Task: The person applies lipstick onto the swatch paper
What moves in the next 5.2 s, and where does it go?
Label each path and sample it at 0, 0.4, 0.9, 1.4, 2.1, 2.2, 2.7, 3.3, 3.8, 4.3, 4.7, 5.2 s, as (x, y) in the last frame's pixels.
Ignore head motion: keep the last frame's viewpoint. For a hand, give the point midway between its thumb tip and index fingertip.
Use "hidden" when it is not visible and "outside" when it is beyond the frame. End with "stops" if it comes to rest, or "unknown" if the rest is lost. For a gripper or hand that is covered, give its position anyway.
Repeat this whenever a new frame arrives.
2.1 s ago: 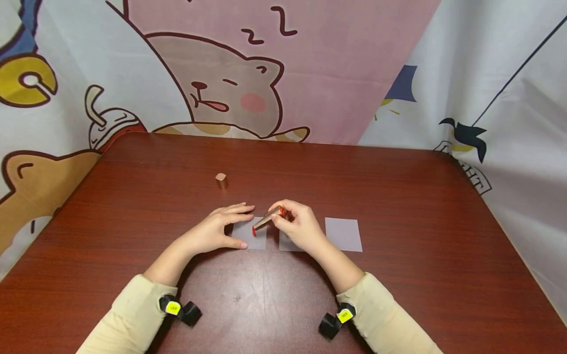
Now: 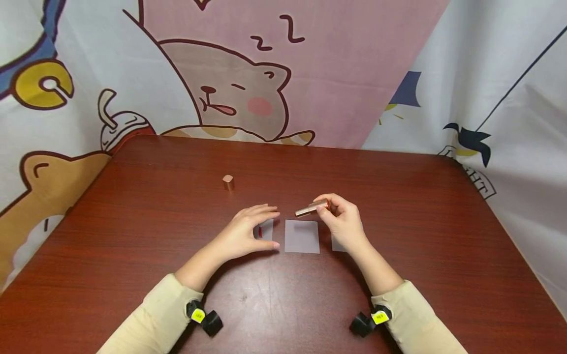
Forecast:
rose-gold tube of red lipstick: (311, 208) (319, 210) (324, 213) (320, 216) (317, 219) (317, 219) (316, 221) (316, 222) (317, 227) (317, 229) (319, 228) (323, 223)
left hand: (285, 230) (295, 232) (300, 233) (299, 234) unknown
right hand: (322, 205) (330, 208) (334, 211) (330, 215) (326, 218) (325, 218) (324, 220) (323, 222) (323, 227) (324, 230) (329, 227) (334, 222)

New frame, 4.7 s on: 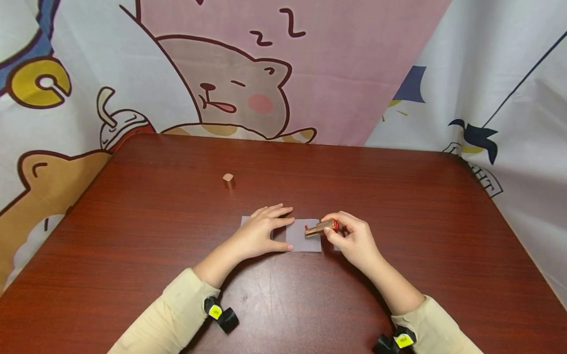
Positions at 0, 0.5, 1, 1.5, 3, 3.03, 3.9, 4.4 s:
rose-gold tube of red lipstick: (321, 228) (325, 223) (330, 222) (349, 222) (382, 225) (382, 225) (373, 222) (369, 222)
right hand: (330, 227) (336, 222) (343, 220) (362, 220) (395, 223) (395, 223) (384, 221) (379, 220)

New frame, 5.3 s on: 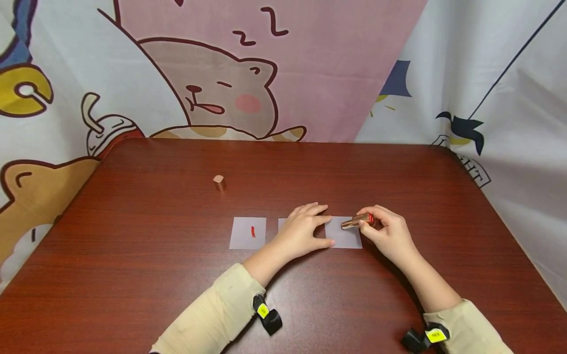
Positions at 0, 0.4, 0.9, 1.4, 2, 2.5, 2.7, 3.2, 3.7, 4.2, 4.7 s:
rose-gold tube of red lipstick: (358, 221) (358, 225) (362, 229) (363, 226) (365, 222) (366, 218) (367, 216) (370, 213) (371, 208) (371, 202) (370, 190)
right hand: (366, 220) (369, 224) (371, 228) (375, 224) (376, 220) (379, 218) (381, 217) (384, 214) (385, 211) (386, 205) (385, 194)

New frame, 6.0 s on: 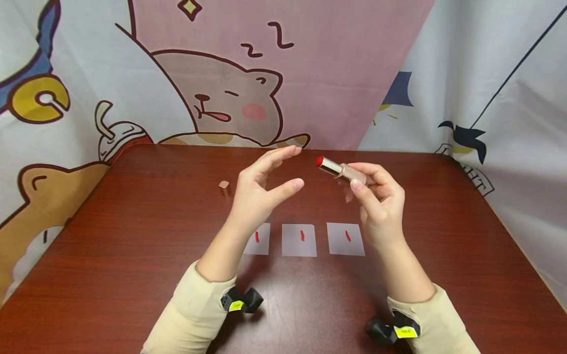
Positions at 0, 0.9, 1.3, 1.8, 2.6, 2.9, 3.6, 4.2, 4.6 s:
rose-gold tube of red lipstick: (343, 171) (326, 176) (324, 179) (319, 181) (317, 183) stops
left hand: (305, 165) (308, 167) (311, 170) (314, 173) (314, 178) unknown
right hand: (357, 174) (341, 182) (338, 185) (334, 186) (332, 188) (331, 188) (328, 190) stops

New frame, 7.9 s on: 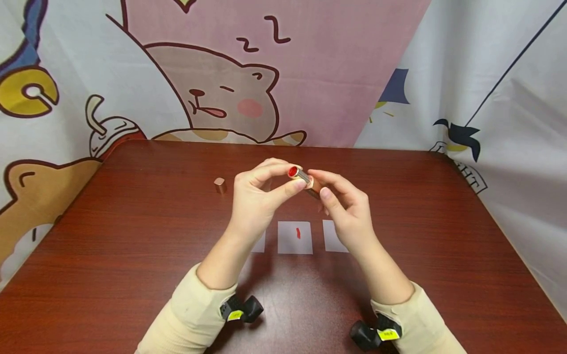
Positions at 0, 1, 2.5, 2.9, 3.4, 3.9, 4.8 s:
left hand: (309, 176) (309, 176) (309, 174) (298, 168) (272, 153) (246, 143) (228, 149)

